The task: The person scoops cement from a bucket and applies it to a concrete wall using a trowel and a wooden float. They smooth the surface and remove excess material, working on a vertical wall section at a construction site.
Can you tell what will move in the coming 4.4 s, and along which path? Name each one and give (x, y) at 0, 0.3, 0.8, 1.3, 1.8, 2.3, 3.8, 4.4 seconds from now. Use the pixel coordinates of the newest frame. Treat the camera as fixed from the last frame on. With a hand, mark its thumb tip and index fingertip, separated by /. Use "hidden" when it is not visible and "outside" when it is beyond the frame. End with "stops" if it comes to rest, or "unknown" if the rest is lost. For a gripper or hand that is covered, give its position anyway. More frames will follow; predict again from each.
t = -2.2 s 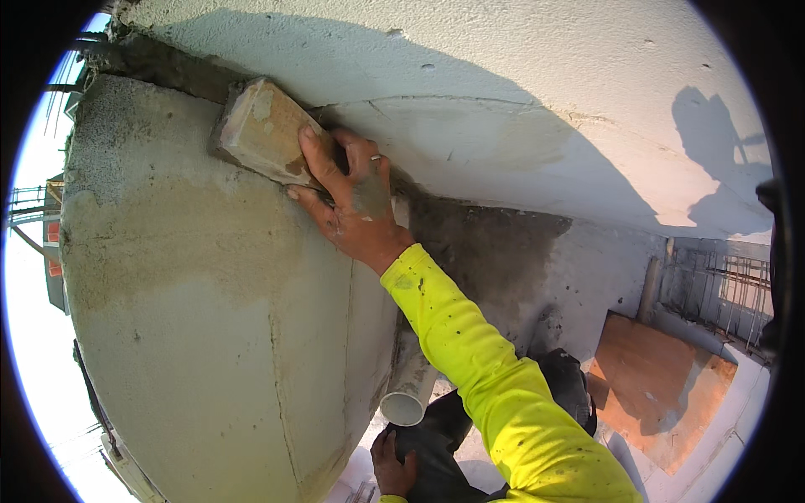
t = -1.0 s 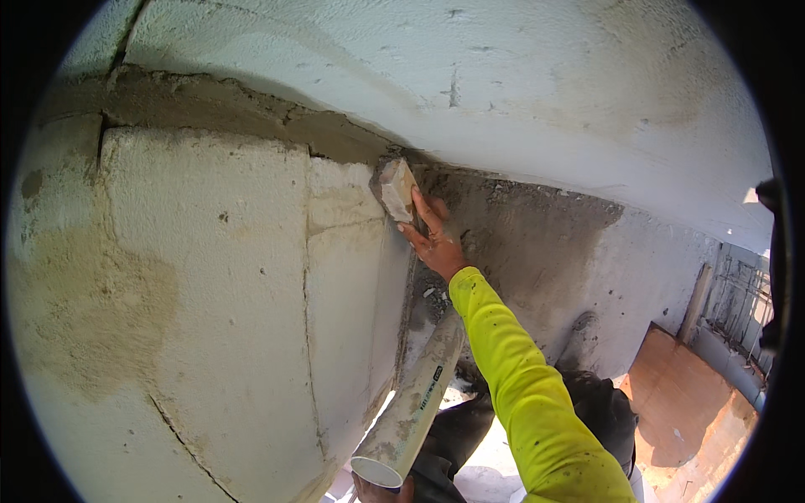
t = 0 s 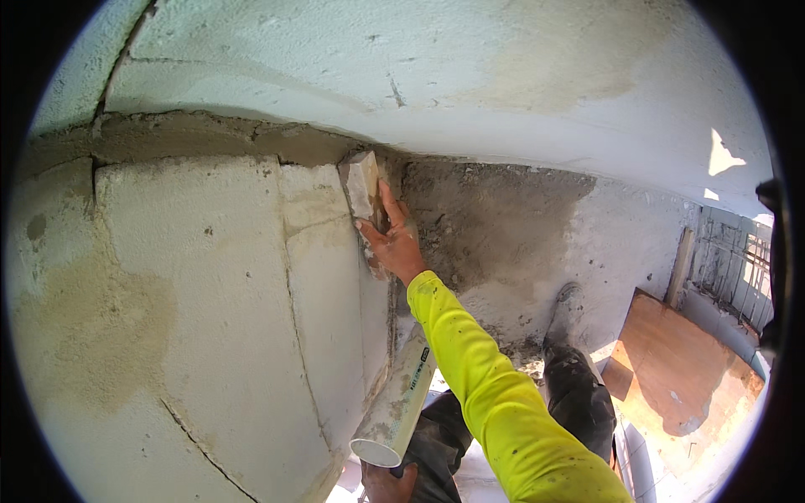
wooden float: (362, 195) (380, 240) (612, 447) (485, 149) (461, 132) (425, 91) (564, 190) outside
left hand: (414, 469)/(391, 444) (422, 470)/(403, 449) (519, 412)/(587, 358) (427, 150)/(425, 165) (382, 139)/(393, 155) (306, 107)/(328, 142) (456, 176)/(476, 205) (548, 478)/(558, 409)
right hand: (360, 224)/(384, 183) (372, 256)/(393, 215) (628, 391)/(560, 460) (755, 290)/(746, 292) unknown

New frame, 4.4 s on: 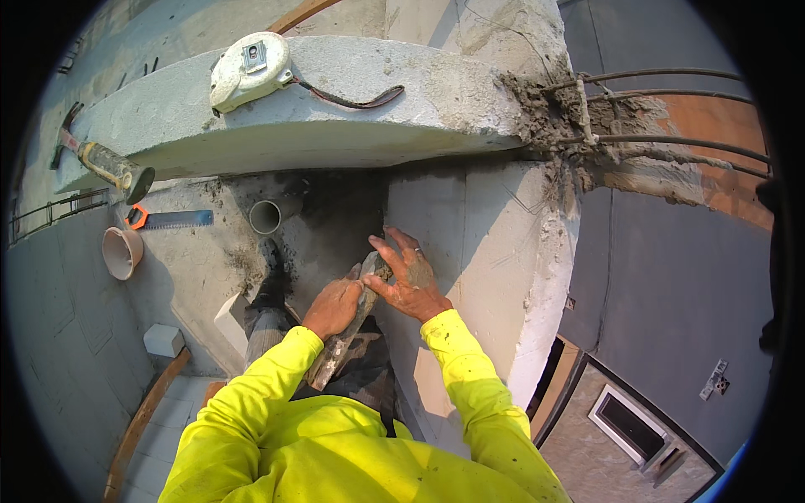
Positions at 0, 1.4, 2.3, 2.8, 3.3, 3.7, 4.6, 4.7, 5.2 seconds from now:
wooden float: (350, 321) (568, 261) hidden hidden (32, 211) (43, 236) (111, 305) stops
lump of mortar: hidden (361, 352) (395, 453) hidden hidden hidden hidden hidden hidden
left hand: (358, 291)/(361, 285) (614, 264)/(588, 231) unknown
right hand: (375, 273)/(379, 245) (376, 341)/(365, 338) (380, 456)/(407, 463) (465, 233)/(465, 212) (598, 283)/(587, 280) outside (566, 183)/(574, 166) (558, 181)/(566, 168) (535, 160)/(540, 155)

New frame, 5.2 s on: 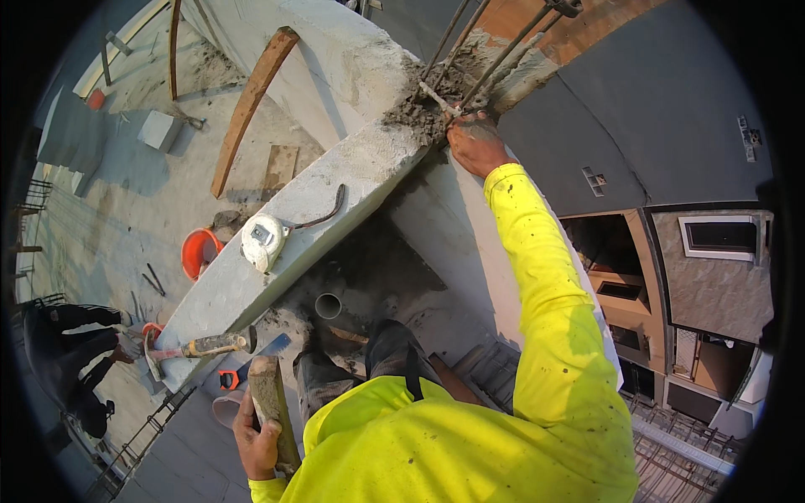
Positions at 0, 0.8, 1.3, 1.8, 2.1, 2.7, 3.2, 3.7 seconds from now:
wooden float: (273, 412) (246, 380) (237, 375) (378, 286) (431, 190) (440, 167) (413, 206) (439, 222)
left hand: (274, 423)/(258, 382) (241, 400)/(233, 354) (233, 415)/(221, 356) (389, 301)/(358, 249) (438, 214)/(408, 180) (448, 186)/(423, 166) (424, 216)/(401, 206) (414, 198)/(408, 198)
right hand: (451, 137)/(452, 129) (519, 260)/(516, 246) (398, 236)/(404, 227) (454, 321)/(465, 301) (560, 257)/(572, 243) (551, 260)/(559, 245) (547, 262)/(558, 245) (542, 266)/(546, 249)

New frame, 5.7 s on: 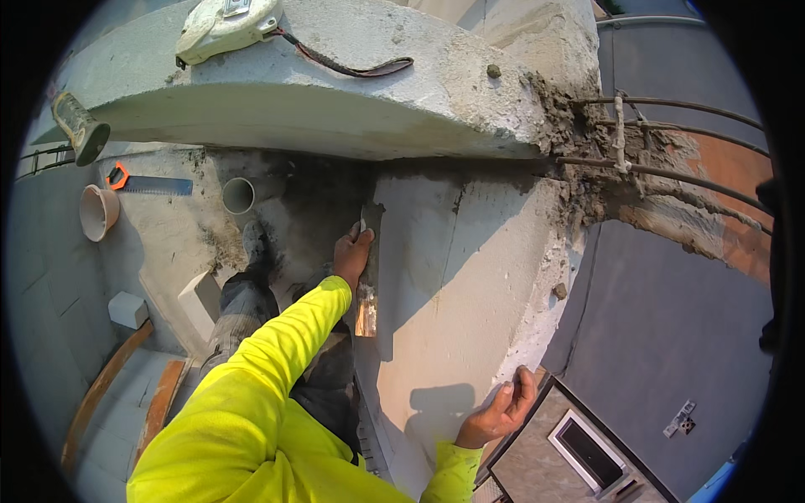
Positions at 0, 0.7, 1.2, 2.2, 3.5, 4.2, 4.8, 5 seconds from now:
wooden float: (369, 270) (383, 214) (395, 214) (440, 238) (249, 353) (179, 245) (176, 227) (185, 233)
left hand: (371, 232)/(370, 230) (384, 182)/(378, 182) (398, 181)/(391, 178) (454, 191)/(439, 184) (267, 323)/(267, 289) (194, 209)/(187, 219) (165, 188)/(161, 201) (173, 200)/(171, 210)
right hand: (506, 388)/(522, 372) (484, 414)/(513, 397) (487, 407)/(510, 391) (482, 380)/(496, 367) (376, 299)/(366, 292) (304, 355)/(309, 353) (304, 208)/(305, 204) (290, 214)/(294, 213)

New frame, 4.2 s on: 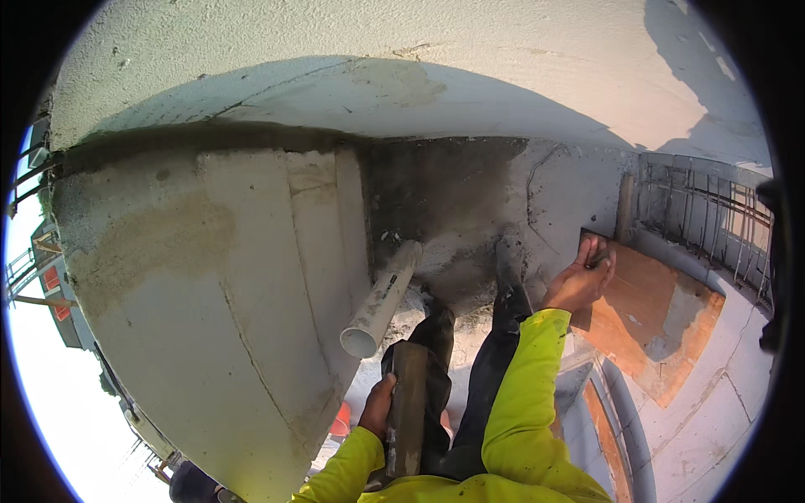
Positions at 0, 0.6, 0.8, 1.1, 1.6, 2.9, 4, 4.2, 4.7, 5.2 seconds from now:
wooden float: (406, 409) (393, 423) (399, 423) (434, 386) (475, 259) stops
trowel with wooden handle: hidden hidden hidden hidden hidden (287, 278) (287, 278) (287, 278) (295, 292) (299, 290)
left hand: (389, 376)/(406, 378) (370, 398)/(389, 398) (380, 394)/(397, 392) (417, 346)/(430, 344) (451, 360)/(435, 340) (454, 493)/(456, 485) outside outside/(441, 501) (345, 420)/(353, 413) (284, 381)/(287, 372)
right hand: (600, 256)/(600, 243) (420, 225)/(420, 221) (431, 239)/(432, 233) (457, 248)/(459, 241) (486, 327)/(484, 298) (326, 487)/(332, 481) (313, 315)/(314, 311) (275, 332)/(277, 328) (287, 310)/(283, 303) (290, 303)/(285, 298)

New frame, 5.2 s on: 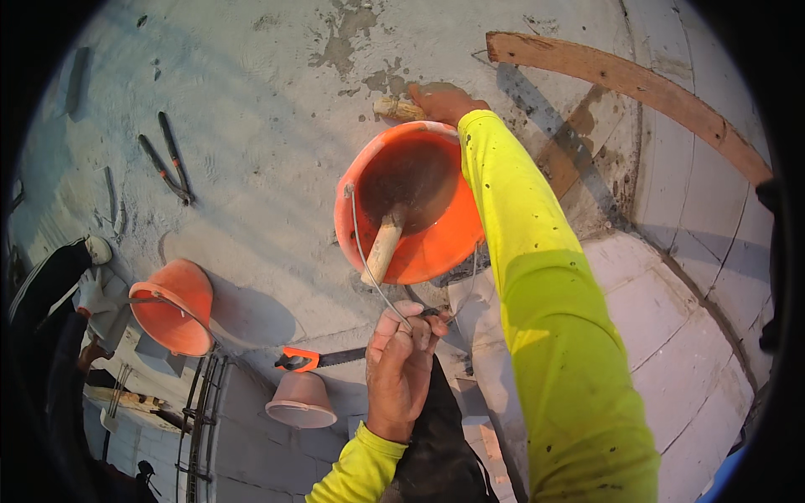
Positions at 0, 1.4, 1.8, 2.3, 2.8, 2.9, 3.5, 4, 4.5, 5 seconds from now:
orange bucket with water and brush: (410, 201) outside outside (565, 451) (571, 374) (571, 370) (563, 361) stops
trowel with wooden handle: (415, 111) outside outside (543, 475) (528, 459) (528, 452) (581, 404) (629, 284) (621, 298) (583, 253)
left hand: (401, 333)/(417, 308) outside outside (571, 480)/(566, 463) (580, 403)/(573, 387) (579, 399)/(573, 382) (538, 386)/(533, 372) (547, 401)/(540, 393) (538, 406)/(533, 399) (540, 399)/(532, 391)
right hand: (421, 118)/(418, 97) outside outside (533, 493)/(539, 480) (511, 474)/(510, 466) (511, 470)/(508, 462) (582, 411)/(582, 397) (635, 312)/(629, 300) (618, 328)/(614, 313) (581, 283)/(580, 275)

